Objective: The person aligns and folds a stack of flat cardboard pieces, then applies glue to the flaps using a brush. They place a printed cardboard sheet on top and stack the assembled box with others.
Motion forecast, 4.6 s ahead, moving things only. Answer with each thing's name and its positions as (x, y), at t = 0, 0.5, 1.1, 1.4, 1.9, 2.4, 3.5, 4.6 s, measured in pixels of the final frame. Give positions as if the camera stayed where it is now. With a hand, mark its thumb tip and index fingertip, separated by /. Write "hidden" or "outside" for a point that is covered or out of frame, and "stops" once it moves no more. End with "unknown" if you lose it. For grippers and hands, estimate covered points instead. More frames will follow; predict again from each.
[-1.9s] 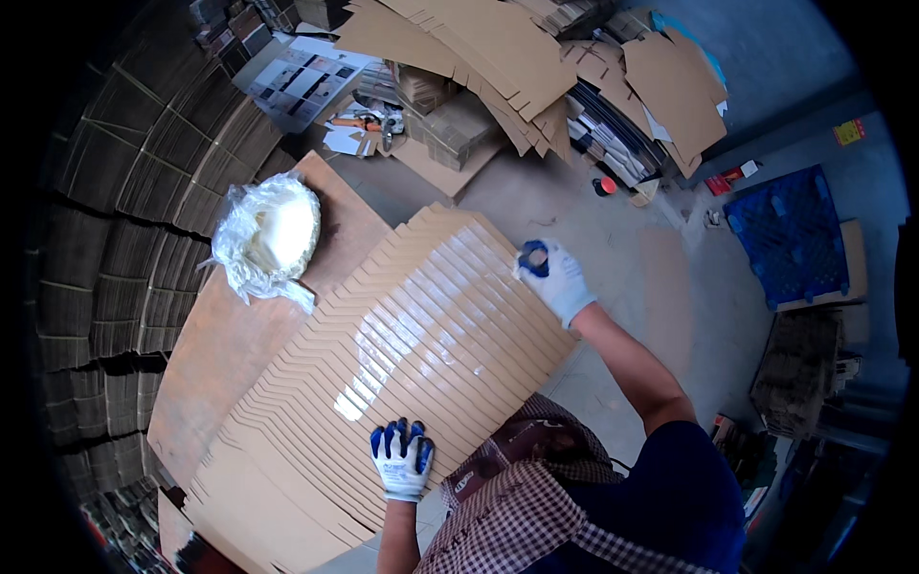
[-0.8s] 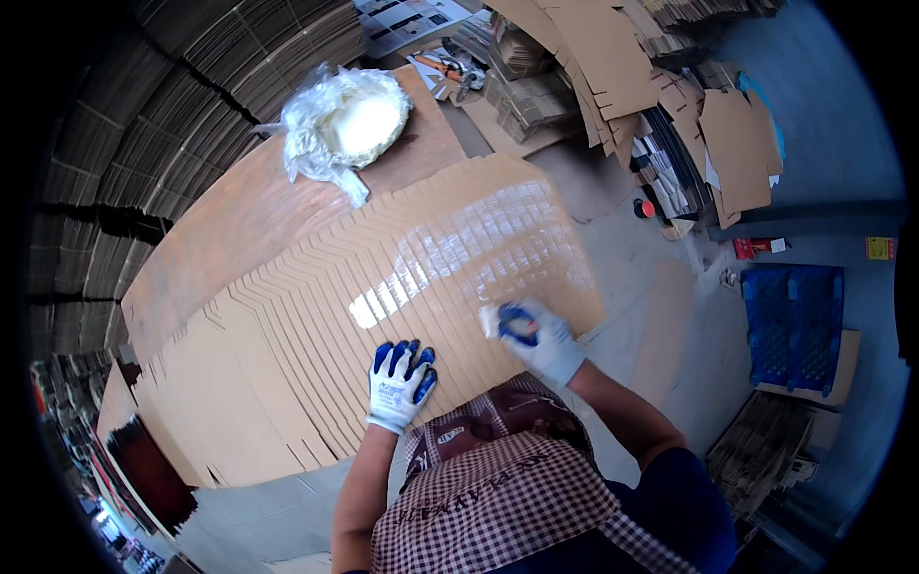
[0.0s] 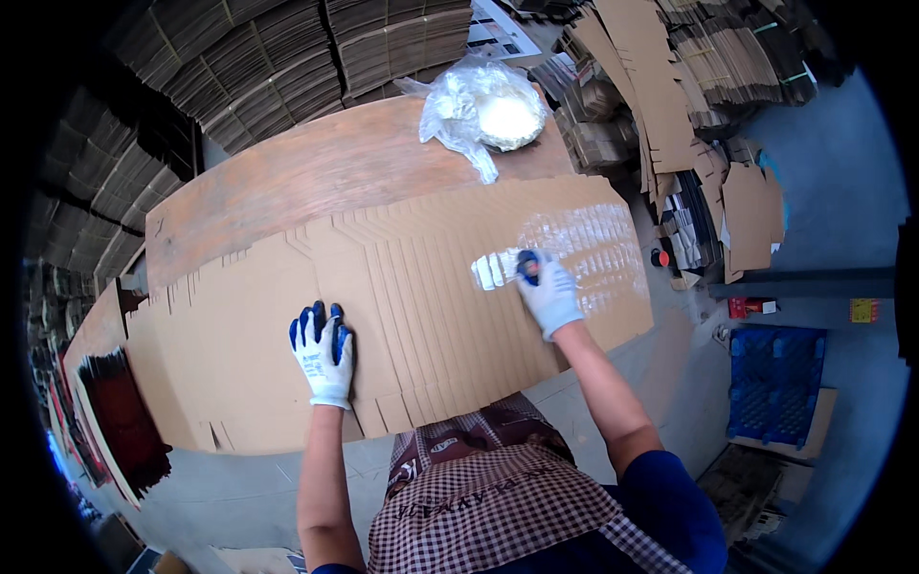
glue brush: (527, 267) (427, 252) (384, 260) (391, 288) (403, 341) (415, 374) (462, 287) (460, 243)
right hand: (510, 277)/(520, 257) (412, 272)/(423, 246) (379, 272)/(387, 249) (386, 298)/(392, 277) (404, 354)/(404, 328) (420, 385)/(418, 357) (462, 297)/(471, 272) (450, 248)/(470, 230)

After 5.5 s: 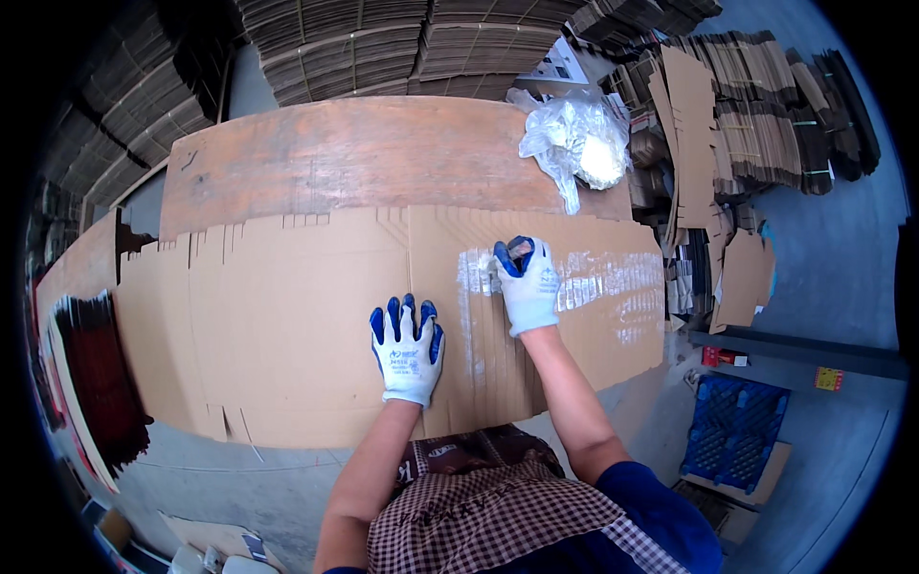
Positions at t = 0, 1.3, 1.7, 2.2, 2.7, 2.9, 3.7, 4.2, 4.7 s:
glue brush: (510, 255) (495, 372) (498, 391) (508, 399) (551, 332) (557, 319) (496, 338) (539, 285) (564, 284)
right hand: (492, 254)/(510, 252) (487, 385)/(495, 360) (485, 402)/(492, 375) (517, 431)/(507, 410) (547, 367)/(544, 344) (555, 339)/(557, 315) (509, 353)/(507, 327) (529, 308)/(531, 286) (552, 284)/(568, 275)

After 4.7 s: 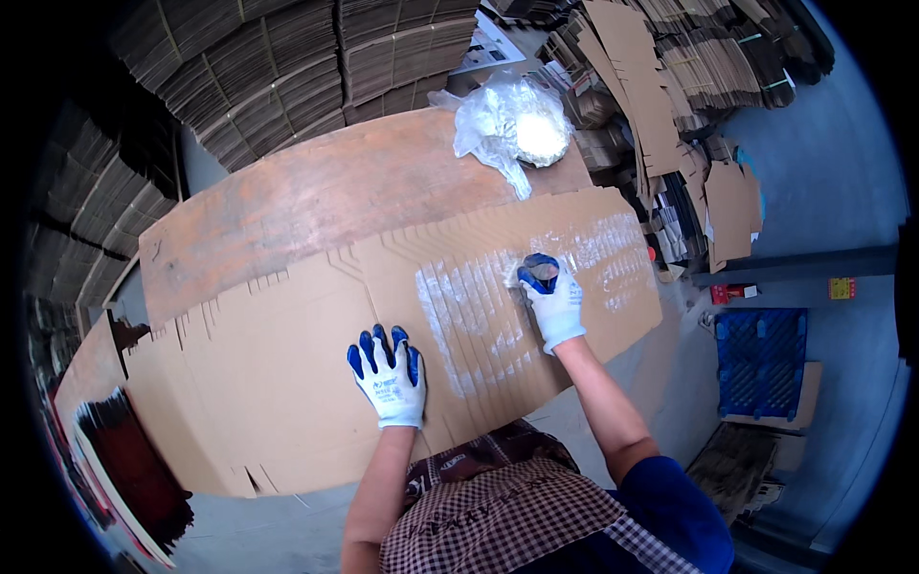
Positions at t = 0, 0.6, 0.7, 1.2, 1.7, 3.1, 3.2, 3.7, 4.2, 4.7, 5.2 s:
glue brush: (531, 273) (483, 259) (511, 251) (470, 272) (449, 271) (491, 391) (480, 408) (496, 370) (474, 373) (477, 355) (568, 329)
right hand: (518, 276)/(534, 262) (478, 257)/(498, 247) (503, 250)/(521, 243) (466, 284)/(476, 259) (447, 280)/(453, 258) (484, 409)/(486, 383) (482, 419)/(482, 393) (498, 412)/(486, 387) (478, 402)/(467, 381) (483, 382)/(475, 362) (557, 355)/(561, 333)

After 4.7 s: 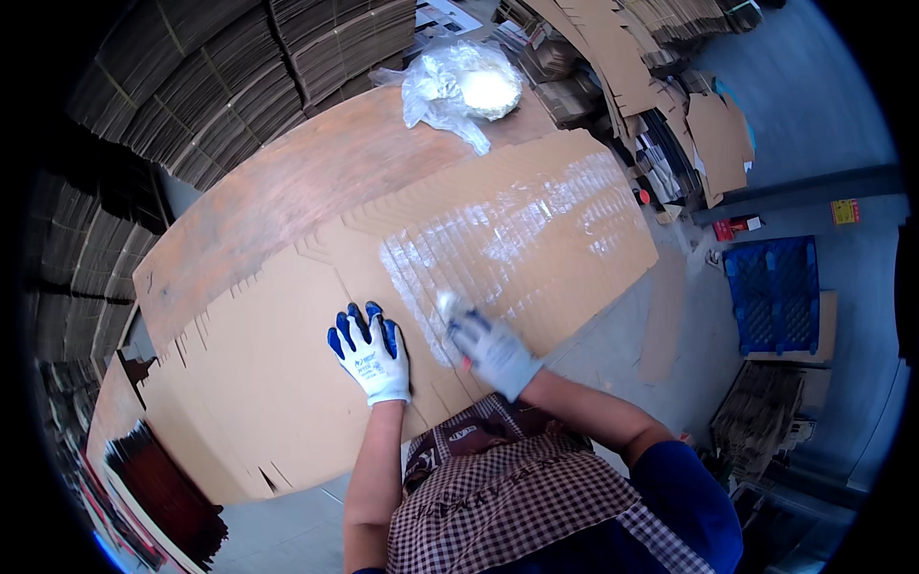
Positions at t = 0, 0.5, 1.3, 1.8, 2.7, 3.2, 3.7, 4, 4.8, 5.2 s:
glue brush: (455, 320) (550, 279) (578, 275) (535, 100) (514, 104) (577, 256) (575, 247) (555, 248) (559, 203) (524, 216)
left hand: (389, 328)/(374, 308) (382, 330)/(367, 311) (377, 333)/(363, 312) stops
right hand: (467, 346)/(455, 327) (543, 308)/(544, 284) (577, 298)/(575, 278) (528, 101)/(541, 97) (527, 83)/(520, 93) (583, 256)/(591, 244) (561, 275)/(563, 253) (550, 275)/(551, 255) (553, 228)/(553, 212) (520, 248)/(523, 236)

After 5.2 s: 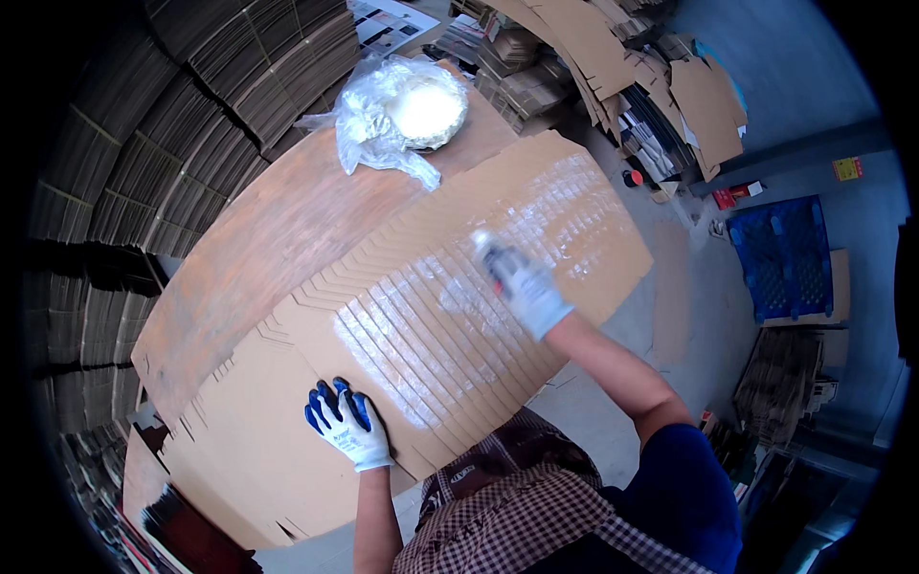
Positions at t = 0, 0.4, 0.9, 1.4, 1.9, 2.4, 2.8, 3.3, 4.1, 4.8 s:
glue brush: (490, 254) (455, 246) (489, 214) (481, 301) (488, 279) (463, 338) (509, 328) (526, 358) (496, 384) (540, 342)
right hand: (490, 291)/(491, 277) (444, 253)/(463, 237) (469, 222)/(490, 209) (483, 314)/(477, 287) (491, 316)/(477, 291) (470, 375)/(455, 353) (499, 345)/(507, 314) (523, 360)/(541, 338) (493, 398)/(508, 371) (541, 342)/(558, 320)

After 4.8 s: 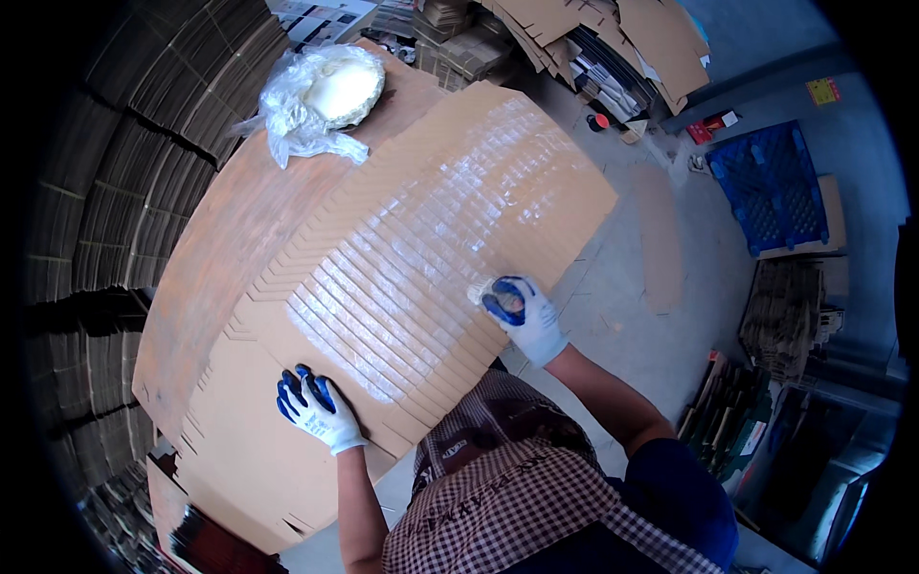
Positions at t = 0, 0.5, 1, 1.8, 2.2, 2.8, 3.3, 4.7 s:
glue brush: (495, 297) (521, 269) (490, 258) (528, 247) (514, 248) (510, 231) (550, 239) (587, 201)
right hand: (497, 297)/(511, 272) (514, 295)/(515, 267) (500, 288)/(484, 268) (534, 258)/(539, 233) (525, 270)/(515, 249) (517, 254)/(505, 231) (547, 246)/(559, 225) (593, 228)/(581, 219)

